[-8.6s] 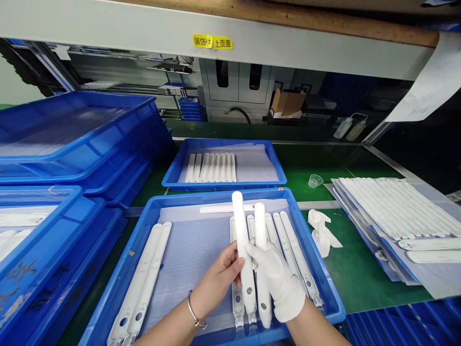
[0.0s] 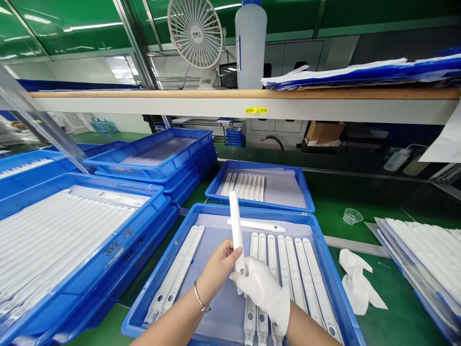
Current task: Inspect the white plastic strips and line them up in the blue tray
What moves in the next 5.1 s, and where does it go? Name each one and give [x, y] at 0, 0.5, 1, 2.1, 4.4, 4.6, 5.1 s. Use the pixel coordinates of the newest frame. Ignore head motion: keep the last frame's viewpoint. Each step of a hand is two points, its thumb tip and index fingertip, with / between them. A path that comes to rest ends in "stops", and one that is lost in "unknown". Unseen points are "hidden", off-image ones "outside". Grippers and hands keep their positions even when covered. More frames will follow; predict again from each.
white plastic strip: [237, 238] [230, 243] [233, 249] [245, 286] stops
white plastic strip: [173, 269] [173, 269] [173, 269] [173, 269] [254, 268] [253, 262] [255, 271]
white plastic strip: [182, 269] [182, 269] [182, 269] [182, 269] [274, 283] [265, 272] [266, 277]
left hand: [244, 248]/[239, 253] [235, 246]/[235, 253] [239, 261]/[237, 263] [227, 284]/[230, 278] [253, 281]/[257, 280] [253, 278]/[256, 278] [257, 280]/[259, 282]

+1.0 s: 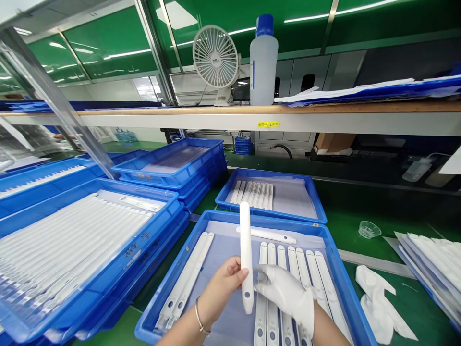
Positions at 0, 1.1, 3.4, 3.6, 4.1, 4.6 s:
white plastic strip: [246, 256] [259, 294] stops
white plastic strip: [184, 277] [184, 277] [266, 277] [265, 271] [267, 281] [272, 276]
white plastic strip: [193, 277] [193, 277] [288, 293] [279, 281] [279, 287] [285, 283]
left hand: [250, 269]/[248, 271] [237, 293]/[240, 288] [265, 292]/[268, 292] [264, 288]/[267, 289] [268, 291]/[270, 294] [278, 324]/[280, 299]
right hand: [259, 287]/[253, 270] [280, 253]/[275, 247] [281, 250]/[277, 271] [282, 247]/[288, 273] [279, 246]/[273, 255] unknown

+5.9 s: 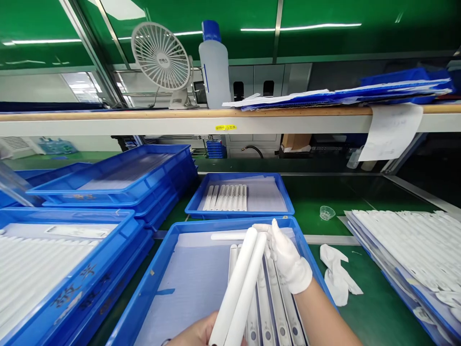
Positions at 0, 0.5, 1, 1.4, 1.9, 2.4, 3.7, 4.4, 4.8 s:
white plastic strip: [234, 286] [229, 284] [225, 277] [224, 277] [223, 276] [228, 278] [235, 271] [233, 277] [230, 276]
white plastic strip: [247, 288] [243, 290] [239, 281] [237, 281] [238, 278] hidden [241, 272] [241, 276] [241, 276]
right hand: [272, 225]/[256, 229] [263, 231]/[259, 246] [241, 260]/[234, 269] [236, 271]/[230, 265] [242, 256]/[240, 259] unknown

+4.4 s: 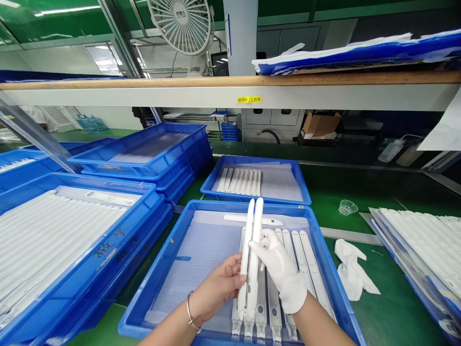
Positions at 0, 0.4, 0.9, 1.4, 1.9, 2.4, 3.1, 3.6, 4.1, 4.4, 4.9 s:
white plastic strip: [246, 257] [243, 255] [240, 250] [239, 247] [244, 244] [243, 237] [250, 245] [247, 265] [252, 256] [244, 244] [244, 266]
white plastic strip: [254, 258] [254, 257] [251, 253] [249, 250] [250, 258] [255, 259] [254, 262] [255, 268] [258, 263] [252, 247] [250, 271]
left hand: [248, 278]/[251, 258] [248, 272]/[245, 256] [248, 270]/[242, 259] [244, 275]/[242, 262] [242, 276]/[244, 260] [236, 263]/[241, 249] [248, 277]/[250, 254] [250, 281]/[249, 253] [261, 314]/[250, 255] [253, 296]/[243, 247] [222, 305]/[238, 267]
right hand: [251, 244]/[256, 243] [258, 239]/[253, 236] [257, 239]/[250, 232] [251, 245]/[249, 236] [245, 251]/[248, 243] [249, 248]/[247, 242] [249, 248]/[251, 251] [252, 245]/[254, 253] [256, 241]/[257, 250] [235, 260]/[240, 257] [270, 234]/[269, 238]

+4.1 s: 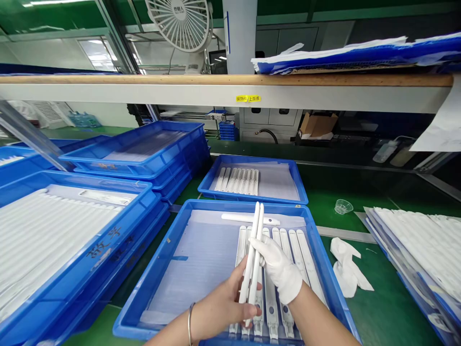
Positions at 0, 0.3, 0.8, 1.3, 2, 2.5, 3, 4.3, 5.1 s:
white plastic strip: [249, 255] [242, 243] [242, 265] [237, 253] [231, 252] [230, 251] [211, 244] [215, 273] [217, 264]
white plastic strip: [256, 261] [249, 246] [249, 270] [242, 260] [254, 254] [251, 251] [238, 265] [224, 267] [224, 267]
white plastic strip: [249, 219] [249, 219] [249, 219] [249, 219] [249, 219] [249, 219] hidden [242, 212] [246, 240]
left hand: [258, 313]/[248, 254] [251, 295]/[240, 246] [219, 304]/[236, 266] [217, 267]/[227, 254] [223, 278]/[218, 284] [223, 279]/[222, 282] [204, 272]/[207, 258] [205, 309]/[217, 278] [243, 272]/[248, 265]
right hand: [253, 240]/[254, 249] [233, 259]/[238, 257] [267, 233]/[267, 237] [250, 258]/[253, 243] [283, 225]/[270, 230] [256, 234]/[254, 241] [252, 228]/[253, 237] [252, 219]/[253, 220] [251, 231]/[250, 243]

